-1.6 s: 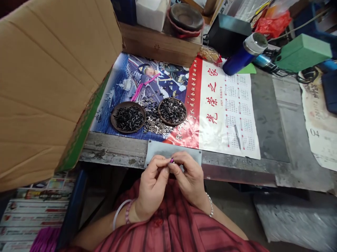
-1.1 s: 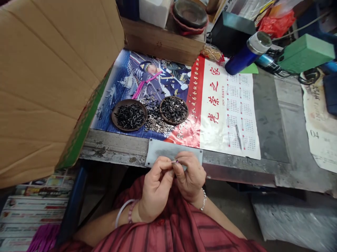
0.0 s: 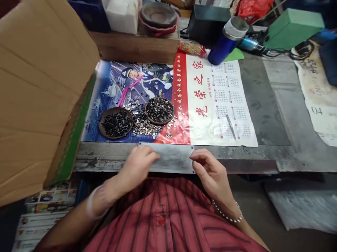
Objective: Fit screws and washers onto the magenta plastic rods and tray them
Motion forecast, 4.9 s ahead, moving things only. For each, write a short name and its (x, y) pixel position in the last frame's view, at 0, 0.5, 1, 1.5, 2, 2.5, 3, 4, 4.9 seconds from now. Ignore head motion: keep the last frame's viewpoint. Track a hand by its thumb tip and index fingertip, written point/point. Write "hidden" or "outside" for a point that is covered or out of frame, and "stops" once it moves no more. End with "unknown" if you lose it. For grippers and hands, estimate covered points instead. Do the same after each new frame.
magenta plastic rod: (160, 164) (160, 159) (154, 161) (147, 164) (148, 168) (151, 168) (154, 169) hidden hidden
left hand: (155, 157)/(163, 159) (158, 161)/(162, 162) (152, 168)/(153, 162) (147, 171)/(149, 165) (148, 171)/(150, 166) (150, 172)/(153, 165) (151, 175)/(155, 171) (28, 248)/(38, 238) (42, 241)/(56, 232)
right hand: (191, 159)/(189, 159) (167, 167)/(167, 168) (154, 162)/(156, 168) (147, 163)/(151, 169) (149, 164)/(152, 171) (158, 159)/(156, 164) (158, 163)/(161, 171) (102, 212)/(114, 202) unknown

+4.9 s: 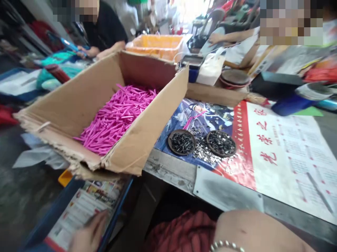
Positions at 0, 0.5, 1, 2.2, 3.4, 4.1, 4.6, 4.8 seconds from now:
magenta plastic rod: (196, 107) (196, 107) (196, 107) (196, 107) (196, 107) (196, 107) (206, 133) (212, 147)
small dark screw: hidden hidden hidden hidden (234, 172) (262, 185) (287, 185) (299, 186)

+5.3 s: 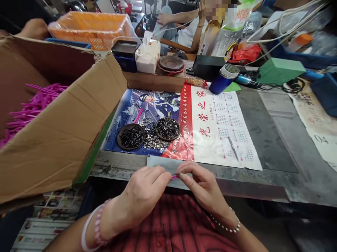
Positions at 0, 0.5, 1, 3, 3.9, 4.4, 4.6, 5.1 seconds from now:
magenta plastic rod: (173, 177) (173, 185) (177, 184) hidden (164, 164) (166, 166) stops
left hand: (167, 179)/(172, 179) (165, 185)/(170, 188) (168, 185)/(177, 180) unknown
right hand: (180, 174)/(179, 178) (175, 186)/(169, 188) (173, 182)/(176, 188) (168, 160)/(164, 158) (169, 162)/(167, 164) (166, 164)/(164, 165) (166, 164)/(165, 166) (164, 165)/(161, 164)

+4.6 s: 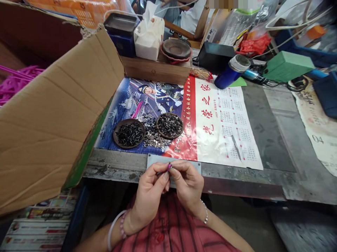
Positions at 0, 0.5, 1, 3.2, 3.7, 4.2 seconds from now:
magenta plastic rod: (169, 167) (166, 167) (165, 172) (157, 170) (157, 172) (156, 169)
left hand: (169, 173)/(169, 169) (166, 172)/(167, 169) (163, 178)/(168, 174) (156, 173)/(157, 169) (155, 175)/(158, 172) (154, 173)/(157, 171)
right hand: (171, 168)/(170, 170) (169, 168)/(166, 168) (166, 172)/(163, 173) unknown

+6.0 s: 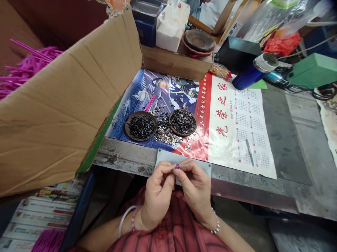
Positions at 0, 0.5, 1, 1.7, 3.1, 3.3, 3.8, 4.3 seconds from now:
magenta plastic rod: (176, 167) hidden hidden hidden (175, 171) (174, 169) (174, 169) (180, 173)
left hand: (174, 173)/(178, 171) (177, 177)/(181, 178) (175, 177)/(179, 176) (176, 180)/(180, 180) (171, 177)/(176, 173) (170, 176)/(174, 172) (170, 177)/(175, 173) (175, 179)/(182, 177)
right hand: (176, 168)/(179, 175) (181, 167)/(180, 182) (177, 170)/(180, 185) (179, 173)/(175, 183) (174, 172)/(175, 171) (174, 171)/(172, 169) (175, 170)/(170, 169) (181, 176)/(176, 176)

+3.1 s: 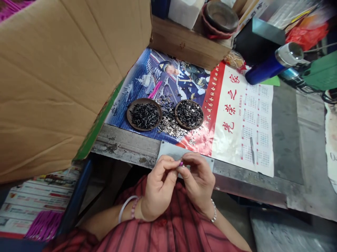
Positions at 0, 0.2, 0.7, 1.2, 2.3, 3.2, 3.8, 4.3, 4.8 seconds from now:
magenta plastic rod: (181, 165) (180, 163) (180, 162) (187, 168) (181, 160) (186, 164) (186, 166) stops
left hand: (176, 170)/(182, 167) (175, 170)/(180, 166) (175, 170)/(181, 167) (179, 173)/(188, 171) (176, 167)/(181, 166) (181, 171)/(187, 168) (180, 172)/(186, 171) (177, 172)/(183, 168) (178, 170)/(182, 169)
right hand: (179, 166)/(181, 164) (179, 164)/(178, 162) (181, 164)/(176, 162) (187, 170)/(183, 171) (180, 161)/(179, 162) (189, 163)/(184, 176) (194, 165)/(189, 182) (183, 167)/(181, 174) (183, 164)/(181, 179)

